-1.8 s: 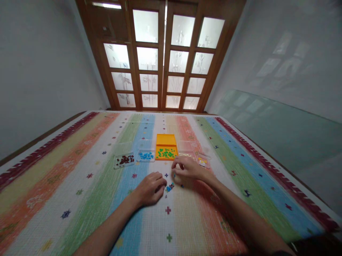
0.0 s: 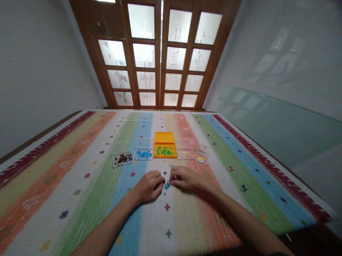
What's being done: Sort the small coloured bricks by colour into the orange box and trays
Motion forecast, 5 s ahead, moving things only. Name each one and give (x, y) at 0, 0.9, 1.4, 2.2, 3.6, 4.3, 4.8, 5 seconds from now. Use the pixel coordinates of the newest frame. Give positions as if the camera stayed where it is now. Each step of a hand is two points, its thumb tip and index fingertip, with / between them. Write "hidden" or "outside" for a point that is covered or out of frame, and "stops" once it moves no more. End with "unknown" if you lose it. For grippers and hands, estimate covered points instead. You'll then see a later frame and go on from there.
left hand: (162, 185)/(164, 186) (162, 189)/(166, 189) (162, 190)/(166, 189) (142, 156)/(142, 156) (154, 164)/(155, 163) (140, 157)/(141, 155) (167, 175)/(169, 173) (165, 174)/(167, 174)
right hand: (172, 183)/(171, 184) (171, 158)/(167, 158) (182, 187)/(183, 185) (180, 182)/(179, 182) (175, 172)/(171, 171) (173, 174)/(169, 171) (172, 180)/(166, 175) (171, 183)/(164, 176)

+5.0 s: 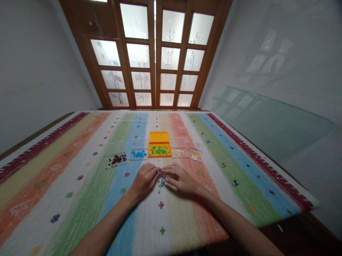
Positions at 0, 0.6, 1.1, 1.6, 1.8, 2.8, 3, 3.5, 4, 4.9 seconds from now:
left hand: (159, 173)/(162, 173) (135, 154)/(136, 154) (128, 155)/(133, 151) (155, 172)/(159, 171) (162, 178)/(165, 176) (156, 166)/(158, 169) (141, 157)/(142, 159) (142, 163)/(146, 161) (156, 179)/(157, 182) (157, 188)/(163, 189)
right hand: (165, 181)/(158, 175) (166, 181)/(162, 184) (168, 181)/(162, 184) (169, 179)/(164, 181) (168, 178)/(163, 179) (178, 171)/(174, 171) (178, 171)/(173, 173) (170, 179)/(166, 180) (164, 187)/(162, 187) (172, 175)/(171, 177)

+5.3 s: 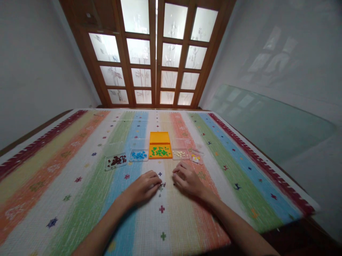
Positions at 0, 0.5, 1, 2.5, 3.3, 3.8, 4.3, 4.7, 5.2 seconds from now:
left hand: (158, 185)/(162, 186) (138, 156)/(139, 153) (135, 155)/(139, 152) (165, 184)/(168, 188) (165, 183)/(167, 187) (147, 167)/(148, 167) (115, 156)/(114, 154) (114, 157)/(116, 155) (112, 156)/(116, 151)
right hand: (176, 175)/(174, 176) (176, 175)/(174, 176) (177, 175)/(175, 178) (181, 179)/(175, 182) stops

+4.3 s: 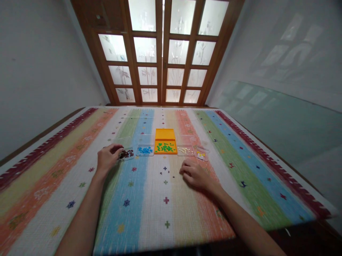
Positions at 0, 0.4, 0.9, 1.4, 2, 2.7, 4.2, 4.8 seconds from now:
left hand: (123, 149)/(123, 148) (122, 151)/(124, 149) (121, 149)/(124, 146) (160, 172)/(165, 170) (174, 179)/(175, 181) (164, 171)/(168, 175) (113, 145)/(111, 141) (124, 159)/(111, 140)

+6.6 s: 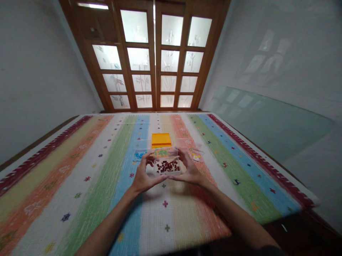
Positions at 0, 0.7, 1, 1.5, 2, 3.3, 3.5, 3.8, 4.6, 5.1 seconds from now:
clear case of brown bricks: (167, 164) (168, 164) (169, 164) (169, 164) (167, 164) (167, 171) (167, 170) (168, 173) stops
clear case of blue bricks: (139, 155) (139, 155) (139, 155) (139, 155) (139, 155) (139, 153) (140, 152) (150, 153) (166, 163) (167, 163)
left hand: (166, 175)/(154, 152) (164, 173)/(156, 160) (164, 173)/(158, 161) (165, 174)/(157, 163) (162, 176)/(157, 158) (138, 158)/(132, 144) (139, 158)/(131, 143) (147, 161)/(139, 143) (164, 169)/(154, 156) (164, 168)/(159, 158)
right hand: (169, 179)/(175, 148) (172, 174)/(176, 161) (172, 174)/(170, 163) (172, 175)/(169, 164) (171, 174)/(171, 157) (174, 177)/(168, 163) (172, 176)/(168, 162) (171, 175)/(170, 154) (172, 174)/(174, 156) (172, 172)/(172, 160)

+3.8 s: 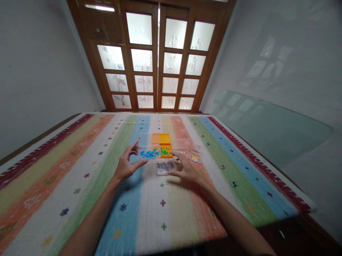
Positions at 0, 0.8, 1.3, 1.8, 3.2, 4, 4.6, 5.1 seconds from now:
clear case of blue bricks: (150, 151) (165, 162) (166, 162) (165, 162) (166, 167) (166, 167) (166, 167) hidden
clear case of cream bricks: (181, 153) (181, 153) (181, 153) (181, 153) (181, 153) (176, 146) (163, 157) (164, 163)
left hand: (146, 159)/(139, 142) (163, 168)/(153, 155) (162, 167)/(158, 157) (161, 167)/(158, 158) (158, 166)/(155, 156) (160, 167)/(154, 150) (161, 167)/(152, 146) (160, 167)/(151, 152)
right hand: (169, 174)/(169, 154) (171, 173)/(173, 156) (171, 171)/(171, 159) (170, 170)/(169, 160) (184, 143)/(181, 135) (182, 134)/(180, 134) (169, 148)/(168, 141) (167, 172)/(169, 153)

